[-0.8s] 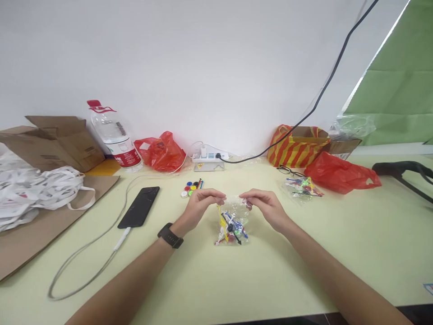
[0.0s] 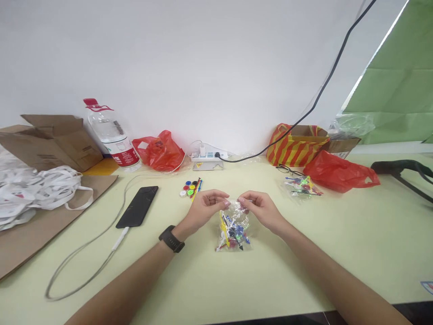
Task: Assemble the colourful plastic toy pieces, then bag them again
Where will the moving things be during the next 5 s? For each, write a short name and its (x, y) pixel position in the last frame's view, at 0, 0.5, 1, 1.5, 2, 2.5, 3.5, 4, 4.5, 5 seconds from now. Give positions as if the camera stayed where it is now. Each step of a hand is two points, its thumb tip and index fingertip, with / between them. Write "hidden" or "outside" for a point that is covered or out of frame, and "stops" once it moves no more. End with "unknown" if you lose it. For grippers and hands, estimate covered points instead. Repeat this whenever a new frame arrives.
left hand: (231, 204)/(230, 198) (232, 205)/(231, 201) (227, 202)/(226, 200) (224, 200)/(225, 198) (231, 205)/(230, 202) (232, 207)/(231, 207) (224, 201)/(224, 198) (230, 205)/(229, 202) (226, 202)/(226, 201) (229, 203)/(228, 196)

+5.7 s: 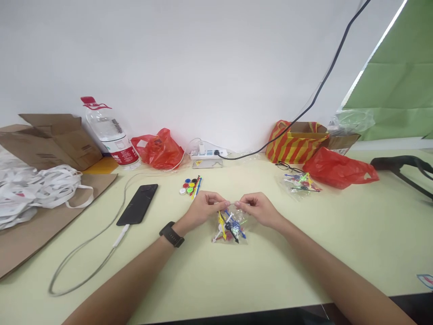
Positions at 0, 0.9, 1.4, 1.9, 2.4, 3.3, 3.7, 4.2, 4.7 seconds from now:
clear bag of toy pieces: (230, 225) (240, 220) (276, 175) (274, 170) stops
blue plastic arrow: (199, 185) (199, 185) (199, 185) (199, 186) (231, 204) (251, 236) stops
yellow plastic arrow: hidden hidden hidden hidden (228, 203) (235, 225) (239, 238) stops
red plastic disc: (185, 186) (185, 186) (185, 186) (185, 186) (185, 186) (185, 186) (223, 205) hidden hidden
black plastic disc: (194, 181) (194, 181) (194, 181) (209, 190) (225, 201) hidden hidden hidden hidden
green plastic disc: (189, 190) (189, 190) (189, 190) (200, 198) (214, 207) (225, 218) (225, 218) (225, 218) (221, 216)
yellow plastic disc: (191, 185) (191, 185) (191, 185) (204, 193) (219, 204) (233, 215) stops
left hand: (231, 205)/(229, 208) (225, 200)/(221, 209) (224, 201)/(223, 212) (204, 185)/(204, 180) (225, 209)/(230, 197) (221, 209)/(230, 207) (228, 209)/(227, 207) (222, 201)/(229, 203) (229, 220)/(227, 216)
right hand: (235, 205)/(242, 215) (243, 198)/(242, 199) (269, 186)/(266, 181) (261, 191)/(264, 187) (241, 213)/(238, 188) (244, 220)/(244, 218) (244, 215)/(245, 215) (238, 212)/(239, 214) (240, 214)/(242, 215)

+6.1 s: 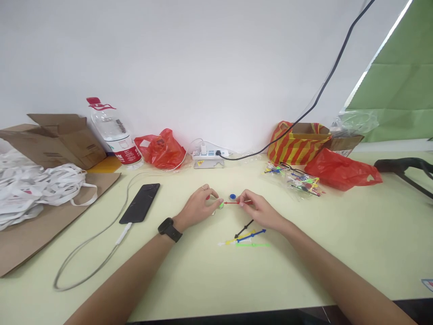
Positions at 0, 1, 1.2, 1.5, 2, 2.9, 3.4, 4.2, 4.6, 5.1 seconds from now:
red plastic arrow: (235, 203) (239, 199) (242, 196) (231, 205) (232, 205) (233, 206) (235, 208) (231, 197) (223, 191) (218, 189)
red plastic disc: hidden (221, 200) (227, 204) (229, 206) (231, 205) (231, 208) (235, 206) (230, 198) (222, 192) (218, 190)
left hand: (222, 201)/(219, 201) (228, 201)/(231, 199) (235, 210)/(237, 203) (238, 214)/(241, 205) (237, 210)/(242, 203) (235, 208)/(239, 207) (235, 207)/(238, 202) (230, 201)/(230, 197) (220, 189)/(223, 195) (217, 187)/(217, 193)
right hand: (240, 203)/(242, 207) (243, 202)/(246, 203) (244, 198)/(247, 199) (236, 206)/(237, 206) (235, 209)/(237, 210) (239, 203)/(240, 203) (243, 197)/(241, 196) (257, 184)/(259, 213) (262, 179)/(258, 204) (268, 173)/(261, 193)

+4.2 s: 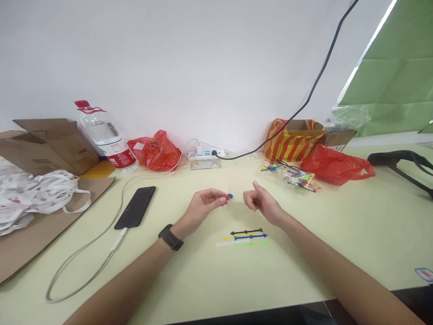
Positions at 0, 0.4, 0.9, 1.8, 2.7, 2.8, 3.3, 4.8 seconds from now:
red plastic arrow: (227, 197) (218, 192) (213, 190) (210, 180) (206, 179) (201, 177) (196, 183) (195, 189)
black plastic arrow: (246, 232) (246, 232) (246, 232) (246, 232) (246, 232) (246, 232) (244, 225) (239, 204)
red plastic disc: (226, 198) (218, 193) (213, 190) (209, 182) (204, 180) (200, 178) (195, 185) (196, 189)
black plastic disc: (263, 200) (263, 200) (263, 200) (256, 202) (237, 215) stops
left hand: (227, 201)/(226, 198) (216, 189)/(219, 195) (213, 188)/(213, 194) (207, 183)/(208, 179) (202, 183)/(202, 177) (198, 183)/(199, 175) (201, 185)/(200, 183) (230, 222)/(234, 204)
right hand: (252, 183)/(256, 211) (257, 177)/(254, 203) (263, 172)/(258, 191) (256, 211)/(256, 204) (247, 236)/(247, 233) (248, 238)/(247, 235) (244, 228)/(246, 227) (237, 214)/(236, 214)

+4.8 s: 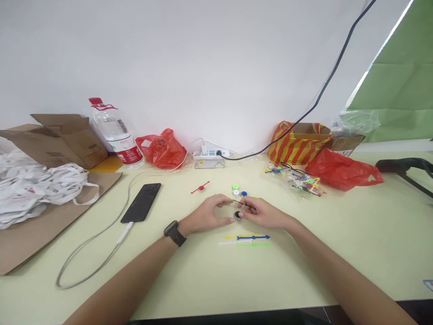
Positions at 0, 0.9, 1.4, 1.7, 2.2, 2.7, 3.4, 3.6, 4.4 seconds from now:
black plastic arrow: (242, 204) (230, 202) (230, 204) (230, 207) (232, 209) (233, 200) (224, 191) (222, 192) (222, 196)
black plastic disc: (237, 215) (230, 202) (230, 204) (229, 207) (232, 205) (232, 200) (224, 192) (221, 192) (221, 195)
left hand: (234, 222)/(238, 204) (236, 210)/(235, 202) (233, 208)/(235, 203) (232, 210)/(233, 207) (235, 208)/(232, 208) (232, 203)/(231, 199) (222, 189)/(225, 191) stops
right hand: (240, 214)/(240, 214) (238, 204)/(237, 206) (240, 206)/(237, 209) (240, 207)/(238, 210) (241, 200)/(238, 200) (249, 193)/(258, 217) (256, 243)/(256, 237) (257, 247)/(256, 239) (248, 237)/(247, 234)

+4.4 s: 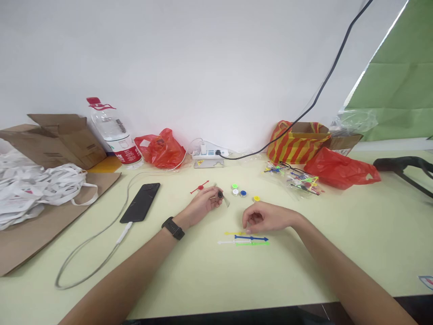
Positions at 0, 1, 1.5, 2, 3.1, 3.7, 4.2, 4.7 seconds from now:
blue plastic arrow: (252, 238) (252, 238) (252, 238) (252, 238) (247, 217) (251, 193) (252, 190) (253, 189)
black plastic disc: (220, 194) (227, 197) (227, 196) (225, 196) (225, 194) (224, 191) (220, 195) (215, 203)
left hand: (221, 190)/(222, 192) (227, 198)/(228, 197) (226, 197)/(227, 195) (226, 196)/(227, 194) (225, 194)/(227, 192) (220, 187)/(223, 188) (221, 189)/(224, 192) (223, 202)/(224, 203)
right hand: (247, 236)/(247, 233) (238, 206)/(234, 190) (253, 186)/(261, 210) (256, 247)/(253, 240) (248, 219)/(250, 219) (251, 196)/(249, 190) (252, 193)/(249, 187) (253, 187)/(249, 186)

